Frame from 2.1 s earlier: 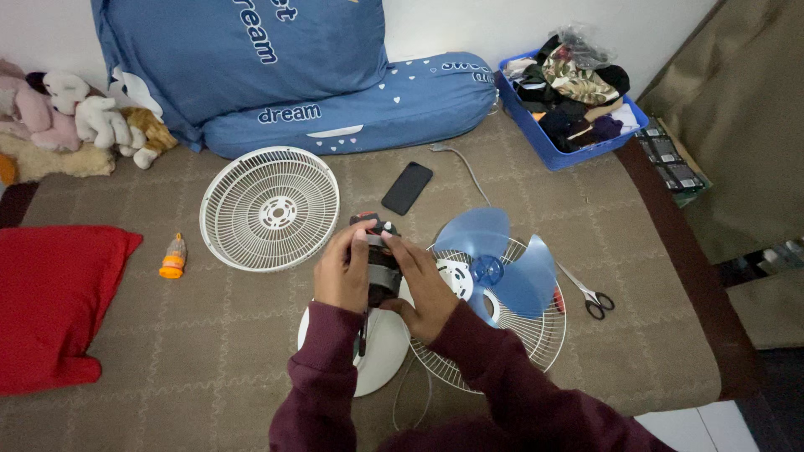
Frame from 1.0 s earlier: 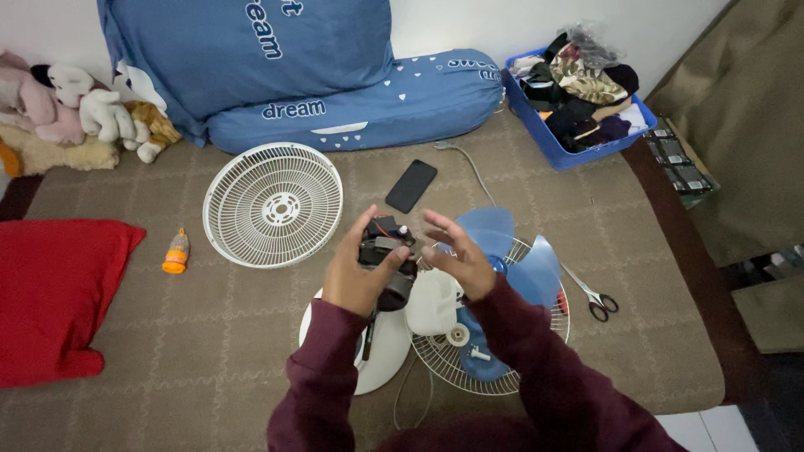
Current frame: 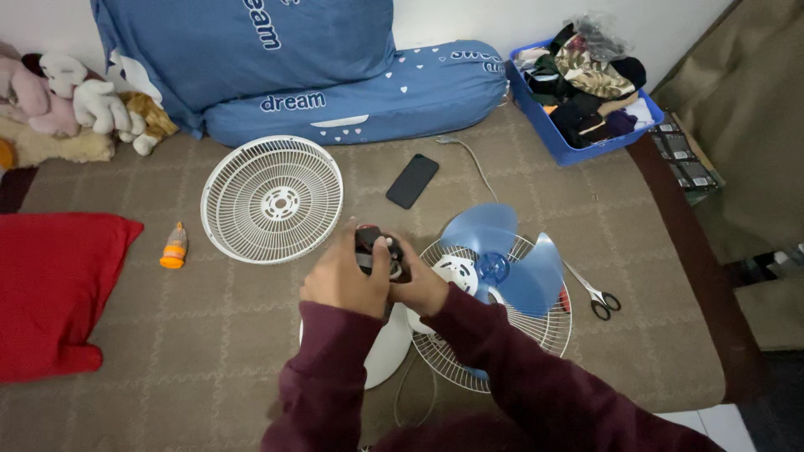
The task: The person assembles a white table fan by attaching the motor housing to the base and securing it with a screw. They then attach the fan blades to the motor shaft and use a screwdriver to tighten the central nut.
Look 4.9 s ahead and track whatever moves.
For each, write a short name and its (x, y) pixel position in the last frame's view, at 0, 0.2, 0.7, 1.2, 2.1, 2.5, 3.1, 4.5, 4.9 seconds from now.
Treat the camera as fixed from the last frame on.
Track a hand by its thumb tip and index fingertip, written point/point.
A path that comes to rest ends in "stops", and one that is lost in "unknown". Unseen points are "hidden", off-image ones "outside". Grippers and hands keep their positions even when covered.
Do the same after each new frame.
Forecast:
white fan stand with black motor: (387, 321) (383, 327) (377, 326) (380, 304) (379, 308) (380, 307) (387, 325) (389, 345) (388, 342)
white plastic motor housing: (421, 323) (421, 323) (421, 323) (421, 323) (454, 268) (485, 205) (439, 197) (415, 208) (411, 238)
left hand: (381, 243)/(352, 219) (369, 255)/(343, 228) (389, 279)/(337, 223) (397, 254)/(352, 215) (400, 258)/(344, 207) (400, 264)/(357, 230) (412, 281)/(368, 236) (420, 292)/(360, 236) (418, 292)/(360, 243)
right hand: (375, 292)/(375, 230) (366, 308)/(371, 234) (417, 271)/(380, 244) (474, 356)/(475, 333) (428, 315)/(462, 288) (431, 284)/(460, 243) (480, 189)/(437, 192) (462, 197)/(419, 200) (448, 228)/(407, 195)

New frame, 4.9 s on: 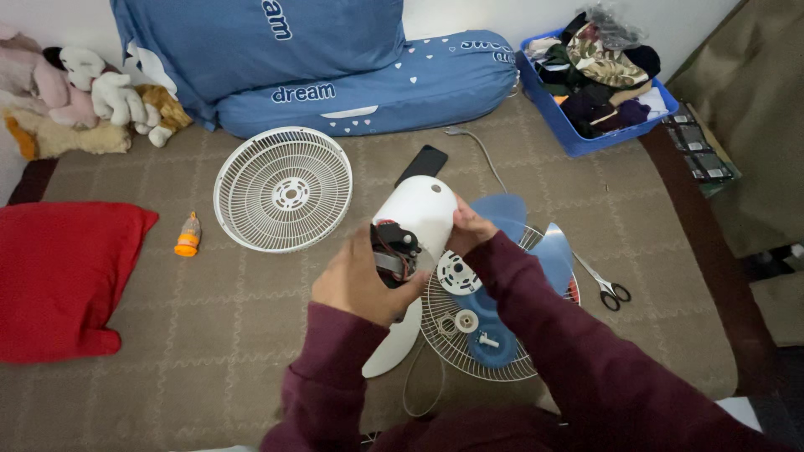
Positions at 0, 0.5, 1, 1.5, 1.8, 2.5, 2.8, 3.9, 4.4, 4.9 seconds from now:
white fan stand with black motor: (396, 326) (402, 328) (405, 329) (373, 307) (367, 307) (369, 312) (364, 325) (406, 314) (394, 328) (413, 326)
white plastic motor housing: (416, 216) (420, 208) (412, 215) (403, 224) (395, 222) (371, 237) (355, 234) (275, 262) (310, 283) (403, 261)
left hand: (426, 278)/(369, 230) (430, 277)/(366, 223) (418, 280)/(334, 205) (362, 299)/(338, 221) (336, 302)/(346, 237) (364, 281)/(361, 242) (367, 284)/(372, 242) (351, 278)/(355, 261) (262, 252)/(266, 237) (384, 221)/(368, 205)
right hand: (457, 216)/(417, 184) (459, 212)/(408, 175) (443, 212)/(388, 181) (421, 227)/(393, 193) (430, 224)/(389, 189) (360, 288)/(373, 186) (329, 313)/(344, 211) (382, 282)/(290, 237) (385, 300)/(299, 252) (434, 306)/(444, 273)

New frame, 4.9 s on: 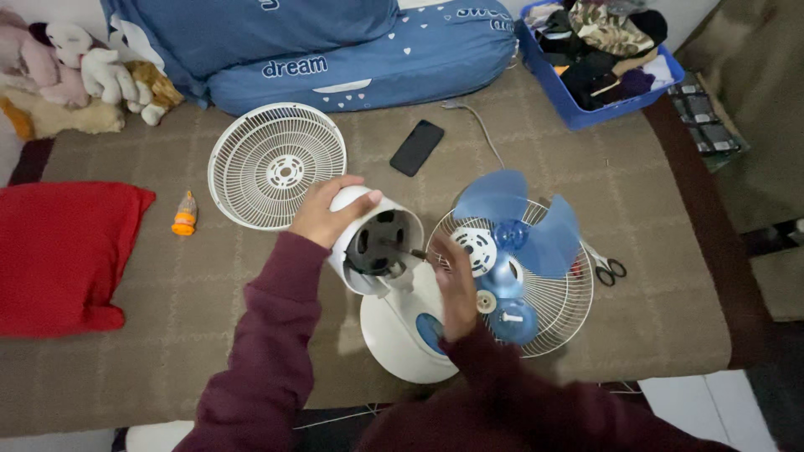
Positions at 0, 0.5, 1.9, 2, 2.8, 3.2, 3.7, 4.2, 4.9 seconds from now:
white fan stand with black motor: (404, 305) (405, 304) (378, 297) (378, 297) (413, 286) (418, 284) (393, 293) (374, 306) (374, 314)
white plastic motor housing: (373, 236) (368, 244) (331, 241) (331, 238) (354, 236) (352, 236) (353, 223) (335, 222) (328, 226)
round white perforated motor cover plate: (474, 250) (474, 250) (474, 250) (474, 250) (474, 250) (474, 250) (492, 242) hidden hidden
left hand: (374, 200)/(359, 183) (361, 207)/(356, 190) (322, 208)/(310, 191) (331, 218)/(313, 192) (376, 271)/(349, 200) (359, 268)/(344, 195) (371, 261)/(360, 188) (367, 228)/(370, 213) (356, 207)/(332, 184)
right hand: (427, 285)/(438, 253) (445, 378)/(447, 331) (355, 288)/(352, 264) (351, 286)/(351, 262) (447, 325)/(433, 309) (495, 288)/(480, 270) (461, 264)/(453, 260) (415, 265)/(425, 234) (377, 272)/(375, 239)

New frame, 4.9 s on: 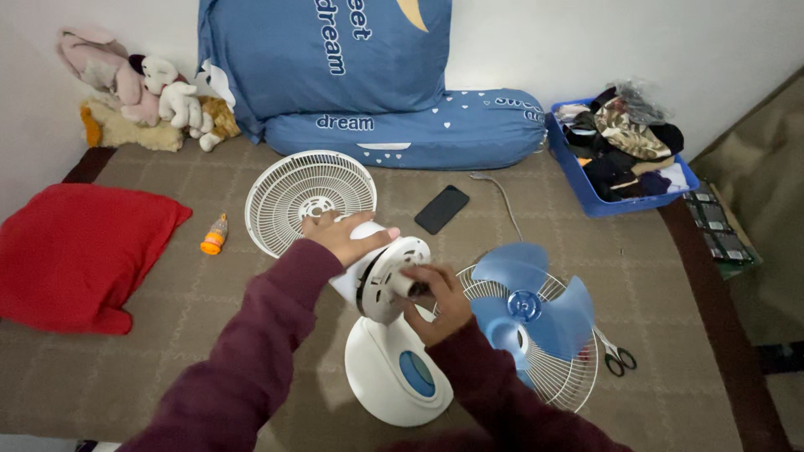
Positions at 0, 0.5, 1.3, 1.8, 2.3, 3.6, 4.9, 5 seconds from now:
white fan stand with black motor: (391, 348) (392, 339) (387, 333) (388, 327) (396, 330) (394, 341) (387, 346) (381, 349)
white plastic motor housing: (361, 257) (369, 260) (365, 255) (362, 259) (363, 260) (367, 263) (351, 277) (358, 279)
round white perforated motor cover plate: (394, 279) (451, 293) (406, 357) (408, 367) (484, 348) (512, 348) stops
left hand: (391, 242)/(369, 221) (368, 273)/(368, 219) (367, 232)/(350, 215) (361, 240)/(352, 219) (361, 244)/(353, 216) (343, 213)/(336, 198) (312, 254)/(339, 238) (316, 255)/(343, 238)
right hand: (403, 304)/(407, 272) (465, 302)/(463, 281) (402, 354)/(406, 336) (397, 364)/(407, 350) (479, 366)/(476, 334) (373, 311)/(400, 275) (375, 297)/(365, 287) (370, 304)/(364, 295)

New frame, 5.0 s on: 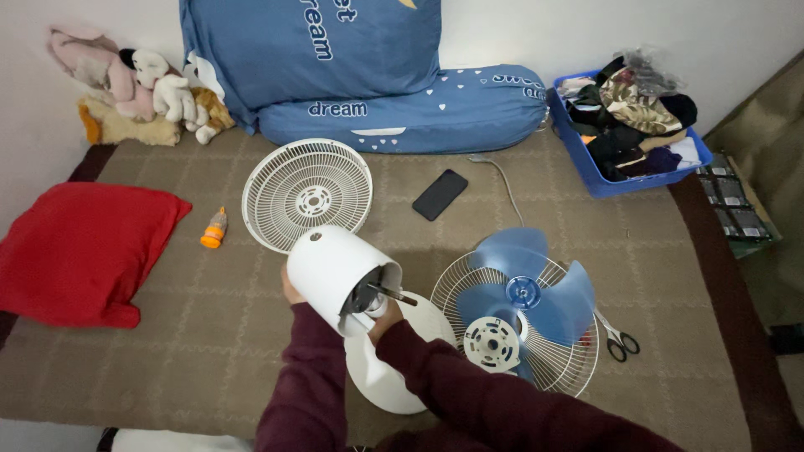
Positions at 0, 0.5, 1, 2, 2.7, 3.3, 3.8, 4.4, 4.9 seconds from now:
white fan stand with black motor: (368, 347) (376, 370) (378, 364) (389, 362) (382, 359) (384, 356) (387, 356) (391, 357) (388, 345)
white plastic motor housing: (340, 276) (359, 300) (364, 297) (358, 295) (352, 294) (352, 290) (354, 291) (359, 289) (323, 268)
left hand: (295, 254)/(324, 235) (308, 259)/(338, 240) (329, 251)/(355, 236) (323, 249)/(351, 236) (311, 248)/(345, 235) (310, 241)/(325, 245) (310, 244)/(327, 246) (318, 241)/(334, 244) (276, 233)/(295, 230)
right hand: (357, 301)/(350, 291) (345, 311)/(344, 294) (350, 320)/(350, 296) (393, 339)/(382, 316) (367, 331)/(358, 298) (362, 318)/(358, 301) (364, 313)/(358, 307) (396, 310)/(403, 327) (403, 315)/(403, 325)

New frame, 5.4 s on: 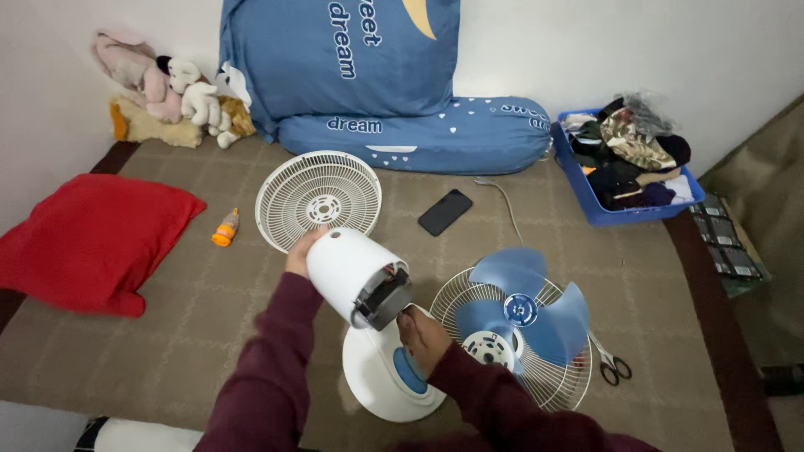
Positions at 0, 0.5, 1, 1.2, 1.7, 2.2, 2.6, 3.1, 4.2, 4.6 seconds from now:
white fan stand with black motor: (387, 349) (387, 356) (393, 362) (392, 358) (392, 355) (394, 359) (403, 366) (405, 369) (390, 358) (390, 368)
white plastic motor housing: (353, 271) (368, 273) (380, 277) (382, 279) (386, 275) (387, 280) (386, 282) (383, 285) (381, 287) (368, 288)
left hand: (319, 226)/(329, 228) (337, 229)/(352, 234) (359, 228)/(353, 238) (367, 236)/(350, 242) (400, 274)/(349, 231) (404, 330)/(369, 235) (396, 330)/(376, 241) (398, 337)/(368, 243) (392, 283)/(349, 245) (367, 282)/(351, 238)
right hand: (404, 316)/(401, 329) (398, 305)/(391, 312) (400, 304)/(397, 318) (399, 306)/(397, 318) (403, 304)/(400, 321) (407, 312)/(395, 304) (410, 314)/(394, 313) (406, 317)/(397, 313) (419, 304)/(434, 306) (348, 293)/(351, 247)

